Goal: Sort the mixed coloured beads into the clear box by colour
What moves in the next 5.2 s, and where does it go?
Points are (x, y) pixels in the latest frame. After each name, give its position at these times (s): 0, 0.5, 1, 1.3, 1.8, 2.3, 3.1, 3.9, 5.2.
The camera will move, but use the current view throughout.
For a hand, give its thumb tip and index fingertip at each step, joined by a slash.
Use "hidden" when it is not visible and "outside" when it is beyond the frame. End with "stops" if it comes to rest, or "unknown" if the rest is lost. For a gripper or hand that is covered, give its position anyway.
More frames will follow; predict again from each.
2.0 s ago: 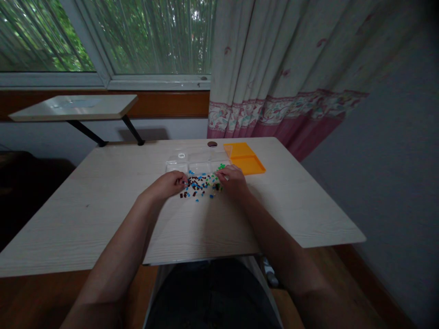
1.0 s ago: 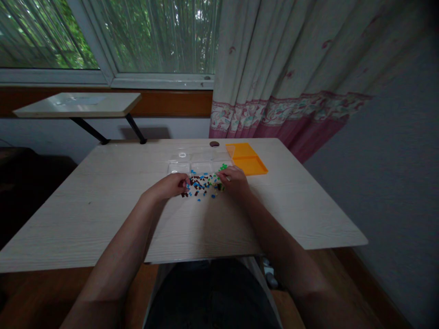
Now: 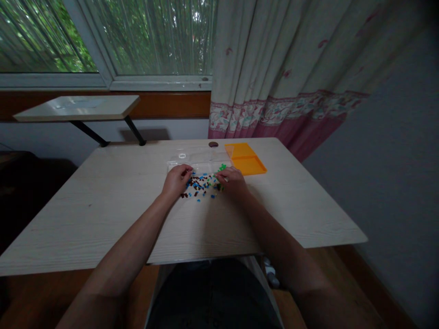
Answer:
small green bead: hidden hidden hidden hidden hidden hidden hidden (213, 183) (222, 171)
left hand: (191, 172)/(192, 171) (186, 171)/(192, 166) (199, 186)/(202, 183) (198, 190)/(198, 186) (199, 189)/(199, 187) (195, 184)/(200, 182) (188, 174)/(192, 171) (191, 176)/(195, 174) (205, 183)/(207, 178)
right hand: (216, 175)/(216, 178) (215, 175)/(215, 178) (210, 185)/(208, 184) (209, 187)/(207, 185) (210, 187)/(207, 184) (213, 185)/(210, 184) (214, 181)/(212, 183) (214, 182)/(213, 182) (221, 170)/(221, 170)

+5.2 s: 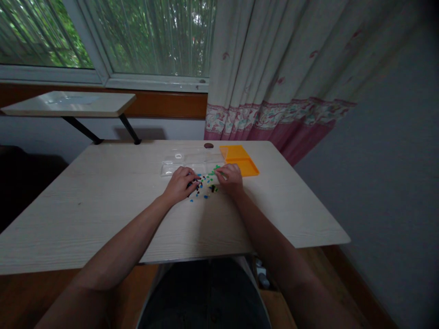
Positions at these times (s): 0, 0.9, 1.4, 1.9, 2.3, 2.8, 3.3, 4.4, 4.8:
small green bead: (216, 172) (222, 165) hidden hidden hidden hidden hidden hidden hidden
left hand: (199, 183)/(201, 178) (196, 181)/(200, 178) (193, 180)/(197, 177) (192, 179)/(196, 176) (185, 175)/(192, 173) (179, 174)/(189, 171) (177, 177)/(182, 175) (185, 186)/(183, 186) (187, 182)/(185, 183)
right hand: (216, 171)/(215, 171) (223, 166)/(222, 165) (221, 166)/(220, 163) (212, 178)/(212, 179) (213, 180)/(212, 180) (211, 179)/(210, 180) (210, 179)/(209, 180) (205, 187)/(203, 186) (204, 188)/(203, 188)

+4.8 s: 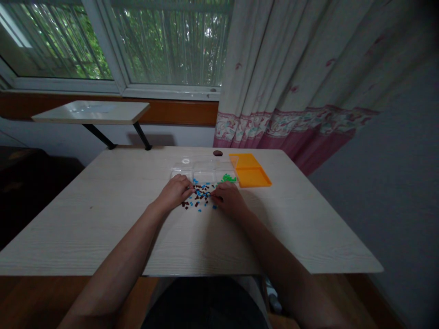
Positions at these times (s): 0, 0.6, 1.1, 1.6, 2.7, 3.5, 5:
left hand: (195, 190)/(193, 191) (194, 179)/(193, 179) (196, 182)/(199, 179) (205, 190)/(208, 188) (194, 180)/(195, 179) (192, 180)/(194, 177) (207, 196)/(207, 192)

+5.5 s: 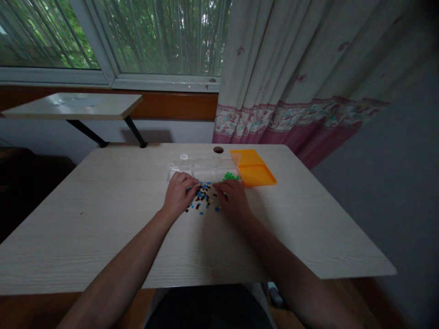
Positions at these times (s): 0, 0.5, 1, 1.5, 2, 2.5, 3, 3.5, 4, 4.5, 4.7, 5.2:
left hand: (199, 185)/(199, 184) (193, 179)/(193, 178) (193, 180)/(193, 178) (197, 183)/(200, 179) (205, 191)/(207, 189) (206, 190)/(206, 189) (205, 194)/(204, 192) (199, 185)/(199, 184) (195, 179)/(195, 176) (193, 178)/(196, 172) (193, 179)/(196, 174) (198, 194)/(202, 191)
right hand: (218, 190)/(213, 186) (209, 194)/(206, 191) (210, 194)/(209, 192) (214, 192)/(212, 191) (210, 192)/(208, 190) (211, 191)/(207, 189) (210, 193)/(205, 191) (212, 192)/(208, 190) (211, 193)/(210, 193) (209, 195)/(208, 194) (208, 198)/(207, 196) (212, 195)/(211, 195)

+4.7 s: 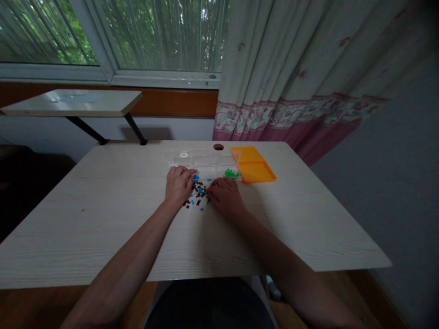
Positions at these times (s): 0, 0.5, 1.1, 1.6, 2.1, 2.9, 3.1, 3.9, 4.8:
left hand: (193, 175)/(197, 171) (199, 190)/(202, 188) (197, 194)/(199, 191) (198, 195)/(199, 192) (200, 193)/(197, 193) (193, 175)/(192, 177) (195, 175)/(193, 177) (199, 189)/(202, 187) (202, 192)/(200, 192)
right hand: (209, 194)/(208, 192) (213, 191)/(211, 192) (211, 194)/(208, 189) (211, 193)/(208, 191) (211, 193)/(208, 191) (211, 195)/(208, 191) (212, 194)/(210, 191) (215, 189)/(211, 188) (219, 181)/(216, 181)

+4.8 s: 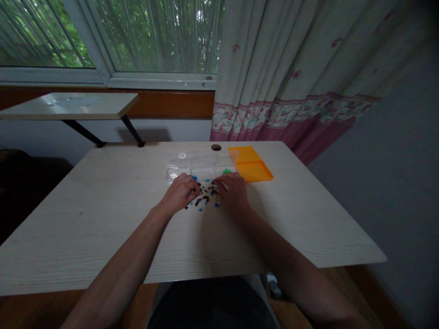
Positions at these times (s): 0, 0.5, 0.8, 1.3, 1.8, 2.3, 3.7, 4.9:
left hand: (201, 193)/(198, 192) (192, 177)/(189, 178) (191, 176)/(189, 178) (193, 177)/(189, 178) (195, 180)/(196, 179) (197, 191)/(197, 190) (191, 173)/(189, 174) (193, 196)/(190, 196)
right hand: (217, 181)/(214, 181) (216, 176)/(213, 174) (213, 194)/(211, 191) (214, 194)/(212, 193) (215, 186)/(215, 185) (217, 179)/(218, 180) (206, 192)/(204, 191) (215, 181)/(213, 181)

